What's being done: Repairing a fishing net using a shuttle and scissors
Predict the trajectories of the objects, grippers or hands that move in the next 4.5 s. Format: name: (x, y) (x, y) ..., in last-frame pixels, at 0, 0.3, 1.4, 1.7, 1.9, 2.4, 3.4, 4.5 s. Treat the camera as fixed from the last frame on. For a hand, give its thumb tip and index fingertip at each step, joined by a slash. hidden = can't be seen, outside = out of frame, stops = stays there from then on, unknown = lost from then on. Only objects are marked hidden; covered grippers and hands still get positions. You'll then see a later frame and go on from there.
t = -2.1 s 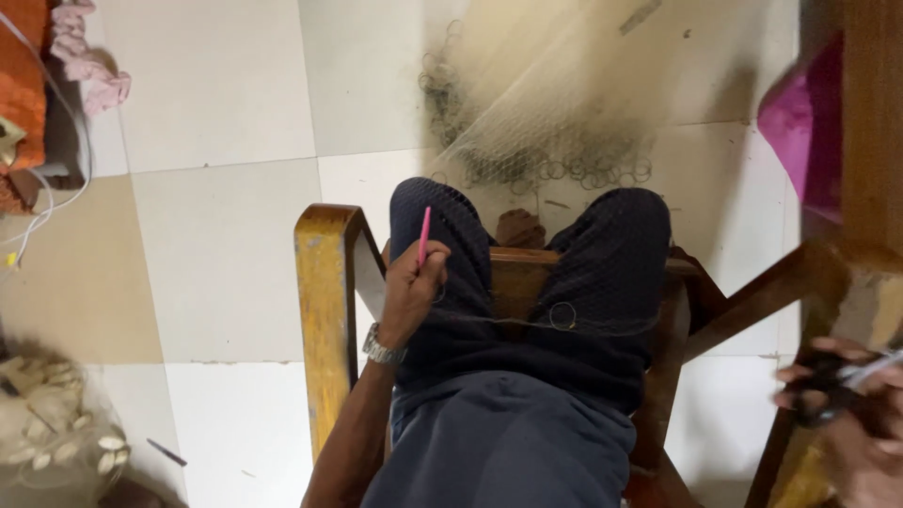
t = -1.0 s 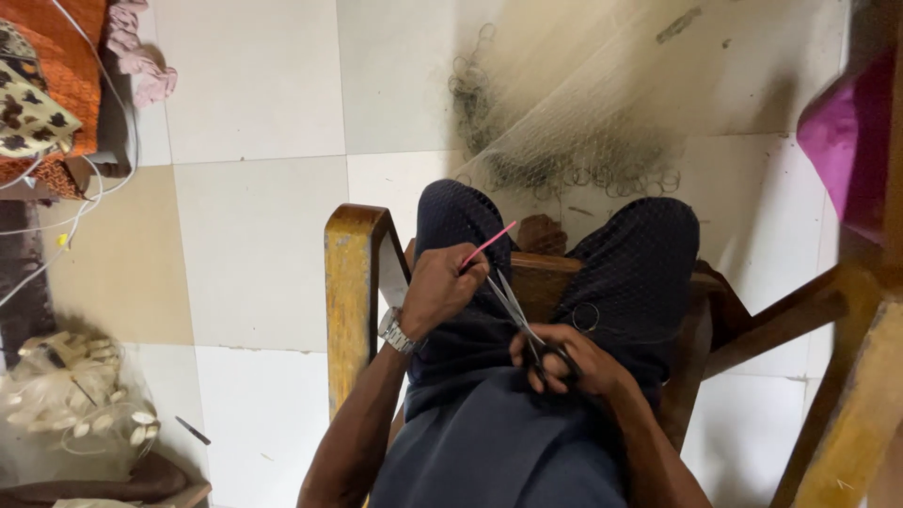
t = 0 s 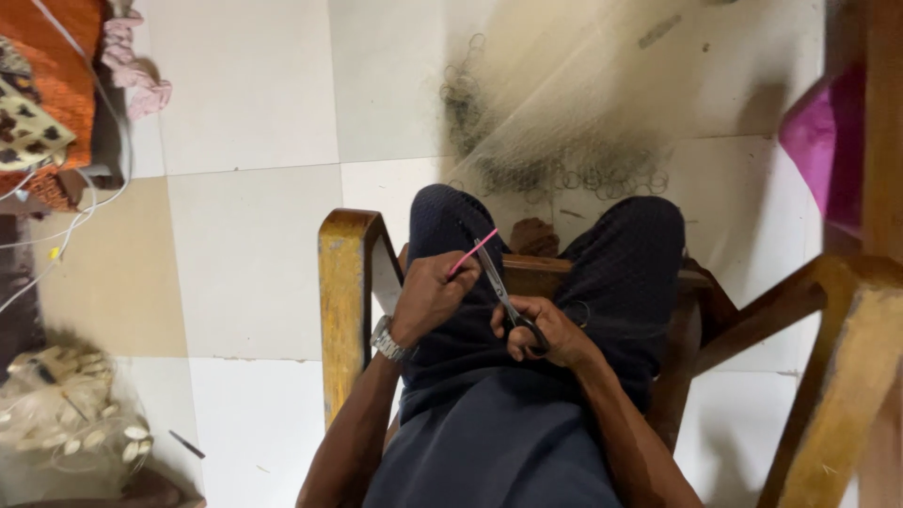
pink netting shuttle: (466, 257) (434, 297) (375, 314) (319, 298) (331, 298) (338, 302) stops
black-handled scissors: (505, 301) (813, 363) (859, 368) stops
fishing net with metal rings: (562, 116) (573, 122) (556, 115) (556, 115) (556, 115) (562, 112) (604, 112) (551, 100)
left hand: (476, 274)/(480, 270) (451, 316)/(449, 295) (381, 331)/(388, 313) (320, 324)/(307, 293) (330, 323)/(315, 299) (341, 320)/(321, 302) (488, 284)/(472, 242) (516, 329)/(529, 334)
right hand: (507, 337)/(494, 322) (741, 370)/(781, 334) (669, 361)/(682, 329) (582, 343)/(584, 311) (590, 327)/(595, 300) (568, 329)/(563, 326) (633, 389)/(626, 394) (525, 378)/(530, 329)

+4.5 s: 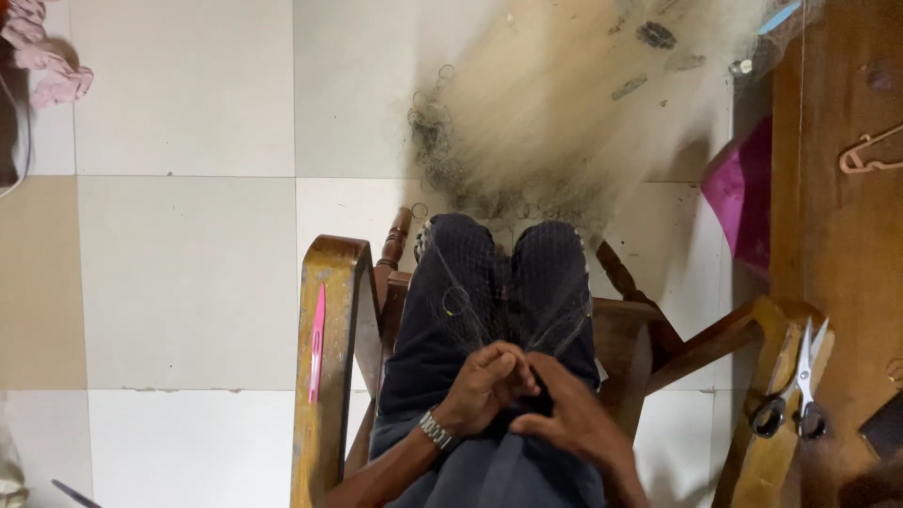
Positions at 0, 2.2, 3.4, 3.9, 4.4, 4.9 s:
fishing net with metal rings: (543, 141) (549, 137) (536, 118) (511, 116) (512, 126) (519, 134)
left hand: (511, 360)/(522, 365) (444, 374)/(450, 370) (462, 379)/(477, 388) (504, 459)/(518, 470) (510, 429)/(522, 436) (547, 451)/(531, 455)

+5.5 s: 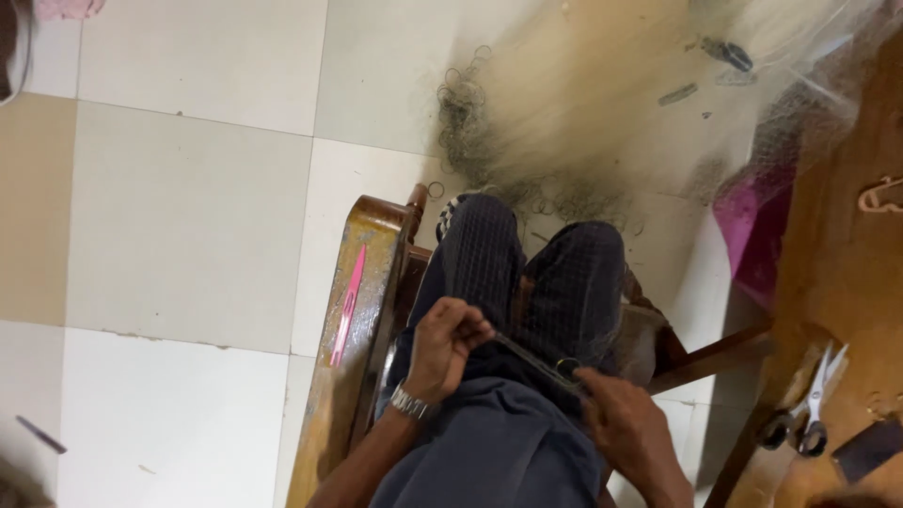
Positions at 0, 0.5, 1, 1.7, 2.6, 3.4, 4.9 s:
fishing net with metal rings: (586, 134) (582, 146) (579, 151) (636, 147) (647, 149) (656, 140) (568, 126)
left hand: (467, 305)/(469, 313) (420, 349)/(429, 359) (429, 349)/(436, 356) (444, 290)/(450, 242) (429, 276)/(413, 232) (461, 172)/(440, 131) (443, 300)/(435, 311)
right hand: (588, 406)/(577, 376) (576, 423)/(568, 420) (590, 427)/(577, 417) (708, 360)/(704, 351) (651, 322)/(643, 309) (731, 238)/(717, 230) (615, 360)/(615, 353)

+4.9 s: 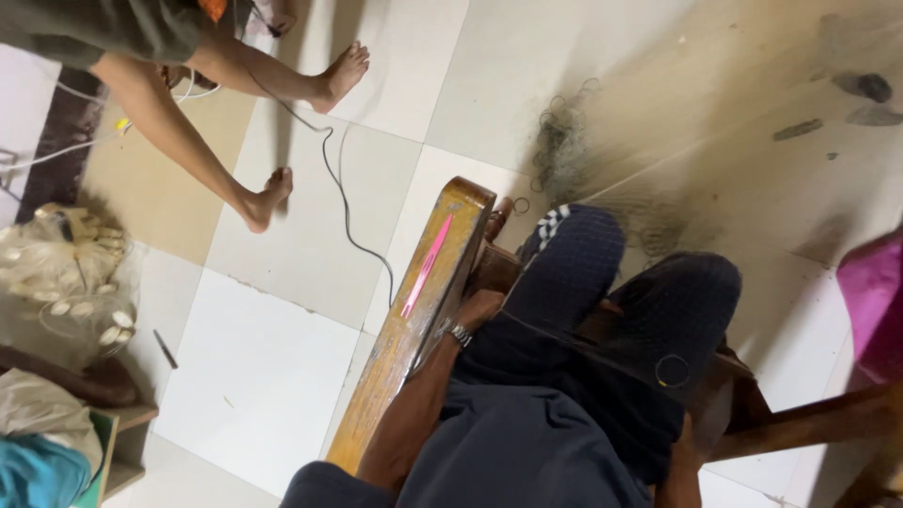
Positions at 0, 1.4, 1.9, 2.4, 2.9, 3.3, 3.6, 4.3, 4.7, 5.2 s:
fishing net with metal rings: (663, 155) (693, 182) (700, 177) (707, 166) (685, 168) (681, 167) (685, 170) (680, 144) stops
left hand: (508, 304)/(498, 313) (457, 298)/(465, 294) (484, 294)/(488, 284) (491, 271)/(483, 265) (480, 274)/(473, 270) (488, 276)/(487, 269) (502, 282)/(502, 271) (573, 401)/(577, 406) (587, 416)/(593, 419) (536, 349)/(545, 352)
right hand: (681, 407)/(684, 402) (638, 362)/(635, 362) (654, 400)/(646, 393) (756, 388)/(751, 384) (631, 395)/(625, 386) (606, 400)/(605, 392) (607, 431)/(596, 414) (731, 382)/(736, 368) (562, 359)/(571, 371) (586, 405)/(571, 388)

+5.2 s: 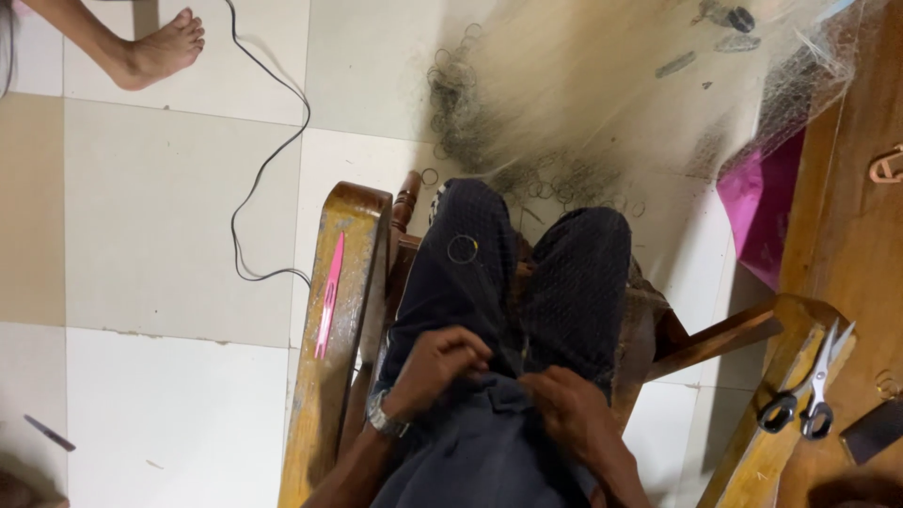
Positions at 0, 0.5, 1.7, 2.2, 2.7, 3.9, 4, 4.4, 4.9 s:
fishing net with metal rings: (578, 116) (595, 112) (569, 107) (577, 102) (574, 105) (597, 108) (596, 105) (580, 103) (573, 105)
left hand: (476, 354)/(486, 355) (466, 221)/(472, 213) (467, 340)/(468, 371) (546, 367)/(557, 375) (524, 348)/(537, 345) (436, 325)/(446, 319) (420, 321)/(422, 321) (469, 387)/(474, 387) (547, 394)/(558, 401)
right hand: (536, 394)/(519, 381) (567, 465)/(564, 468) unknown

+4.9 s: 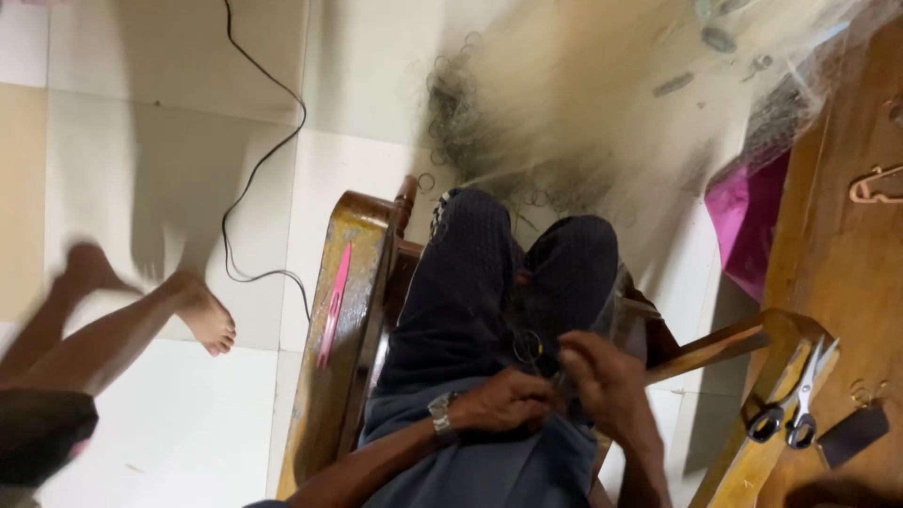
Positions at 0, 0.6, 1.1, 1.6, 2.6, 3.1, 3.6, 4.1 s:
fishing net with metal rings: (578, 124) (578, 123) (599, 128) (590, 130) (594, 132) (617, 140) (622, 146) (616, 126)
left hand: (547, 407)/(559, 414) (542, 407)/(560, 394) (457, 239)/(467, 213) (456, 321)/(463, 304) (453, 362)/(462, 363) (422, 340)/(427, 339) (409, 335)/(414, 332) (403, 344)/(411, 343)
right hand: (563, 357)/(557, 345) (580, 411)/(575, 408) (750, 502)/(720, 496) unknown

